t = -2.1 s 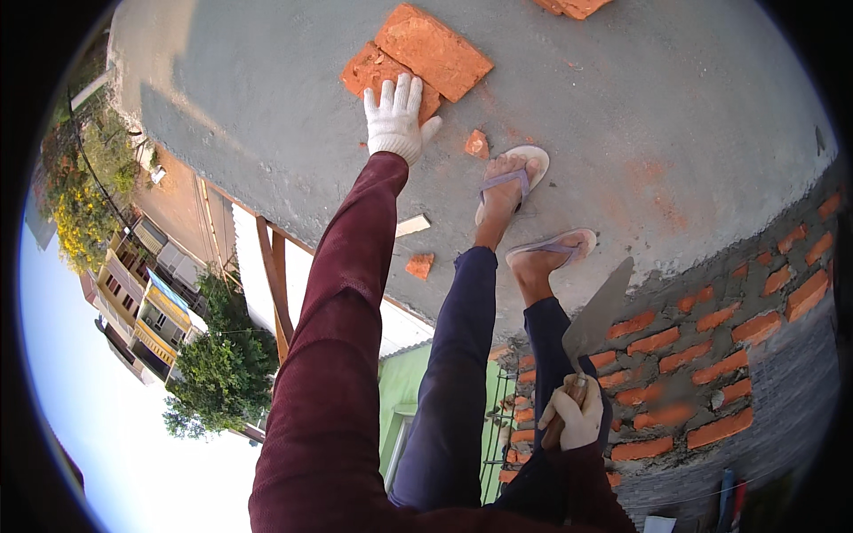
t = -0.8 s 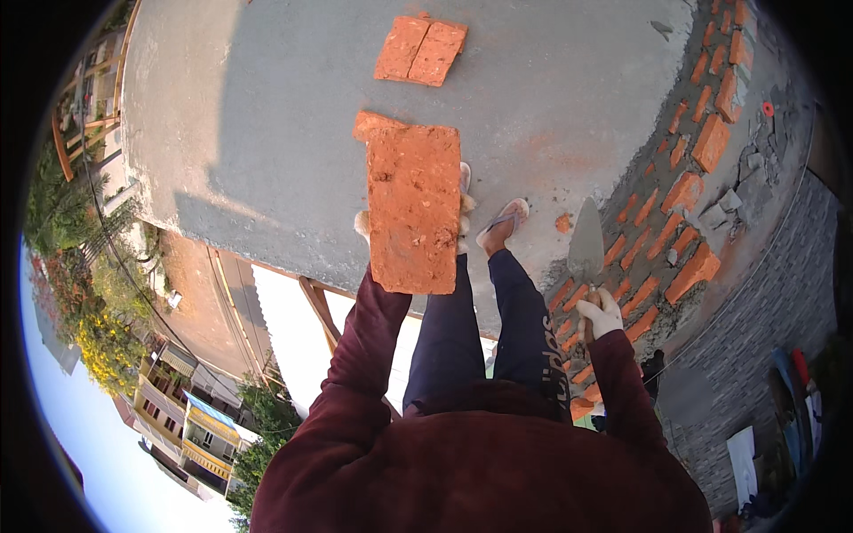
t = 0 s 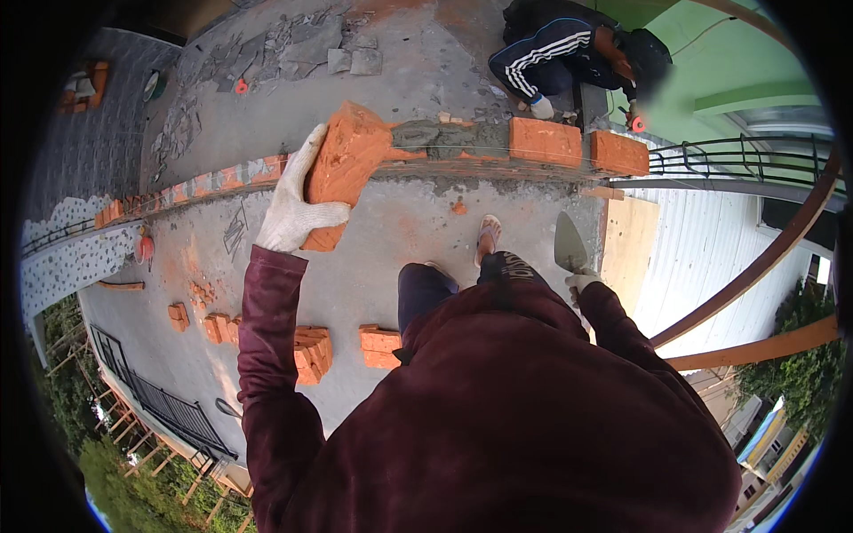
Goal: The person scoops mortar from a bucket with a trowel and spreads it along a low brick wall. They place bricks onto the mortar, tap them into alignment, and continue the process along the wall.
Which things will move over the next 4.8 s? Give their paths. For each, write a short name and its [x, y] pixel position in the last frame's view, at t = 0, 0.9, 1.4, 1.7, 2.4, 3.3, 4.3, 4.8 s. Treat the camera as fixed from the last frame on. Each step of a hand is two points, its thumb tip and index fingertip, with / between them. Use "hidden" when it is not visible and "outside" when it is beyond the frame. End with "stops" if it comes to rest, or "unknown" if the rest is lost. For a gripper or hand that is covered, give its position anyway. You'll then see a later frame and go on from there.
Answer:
steel trowel with wooden handle: [570, 251] [515, 333] [522, 306] [550, 270] [537, 125] [530, 166] [557, 111] [485, 104]
pitted orange clay brick: [341, 173] [465, 127] [464, 132] [467, 134] [454, 137] [460, 142] [458, 137] [451, 137]
left hand: [350, 212]/[320, 128] [453, 152]/[476, 113] [449, 156]/[474, 117] [455, 157]/[480, 120] [433, 145]/[448, 115] [434, 146]/[447, 120] [440, 139]/[455, 110] [440, 142]/[458, 116]
right hand: [565, 281]/[569, 281] [483, 352]/[489, 357] [494, 329]/[498, 333] [539, 292]/[526, 292] [482, 121]/[493, 116] [484, 138]/[497, 128] [499, 112]/[505, 117] [482, 110]/[492, 108]

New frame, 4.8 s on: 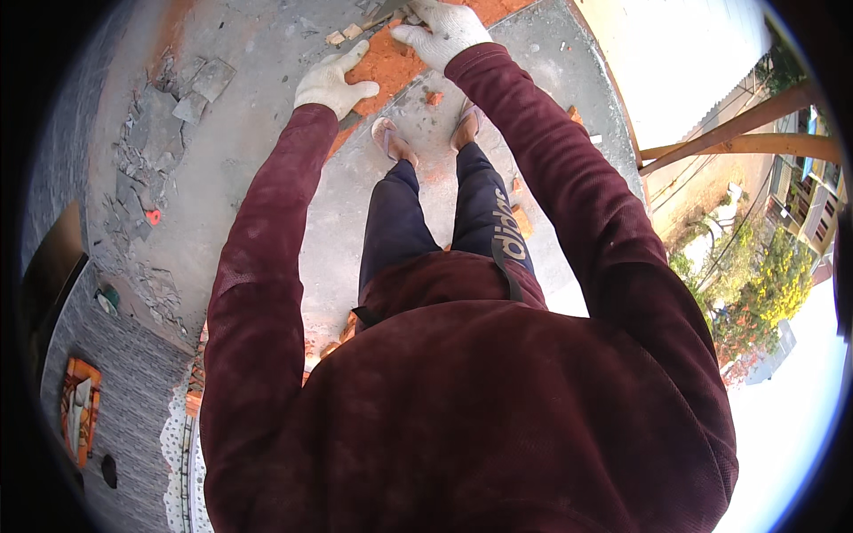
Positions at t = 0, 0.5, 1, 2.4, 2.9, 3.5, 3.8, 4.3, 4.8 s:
steel trowel with wooden handle: [389, 13] [379, 99] [374, 164] outside [420, 17] [357, 56] [417, 8] outside [622, 69]
pitted orange clay brick: [378, 71] [383, 58] [381, 59] [374, 60] [394, 67] [384, 77] [390, 72] [396, 54] [396, 54]
left hand: [371, 86]/[361, 43] [367, 85]/[356, 41] [374, 68]/[408, 37] [373, 117]/[366, 89] [453, 69]/[424, 53] [460, 70]/[420, 54] [457, 73]/[414, 62] [396, 79]/[358, 64] [432, 169]/[409, 150]
right hand: [394, 26]/[401, 9] outside [387, 134]/[370, 147] [554, 54]/[539, 24] [449, 45]/[448, 36] [424, 70]/[403, 54] [513, 33]/[486, 12] [644, 47]/[636, 16] [614, 85]/[612, 91]

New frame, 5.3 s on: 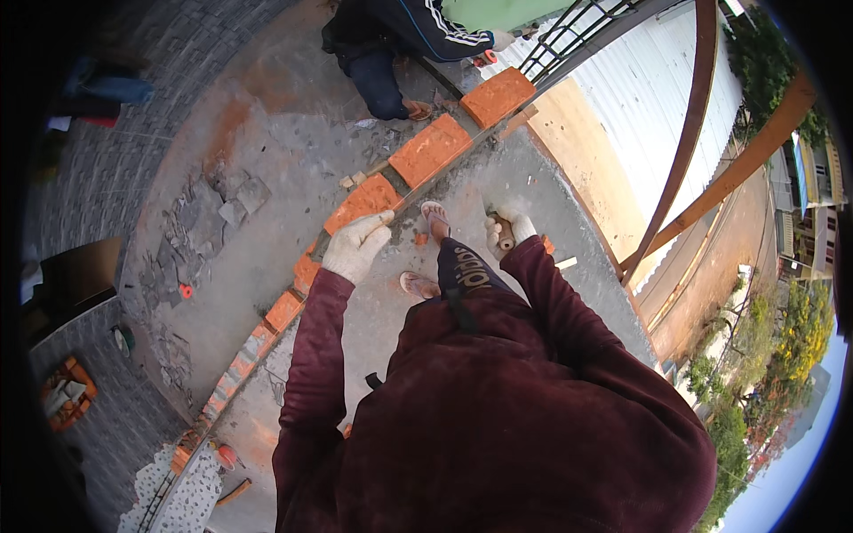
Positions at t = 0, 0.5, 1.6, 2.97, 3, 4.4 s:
steel trowel with wooden handle: [496, 219] [481, 187] [533, 218] [470, 185] [481, 179] [532, 116]
left hand: [385, 233]/[387, 216] [422, 191]/[437, 153] [378, 149]/[359, 128] [414, 399]/[414, 394] [421, 395]/[421, 391] [410, 389]/[405, 385]
right hand: [500, 205]/[494, 214] [487, 179]/[478, 186] [553, 257]/[557, 248] [476, 191]/[469, 184] [490, 183]/[481, 176] [540, 120]/[536, 120]

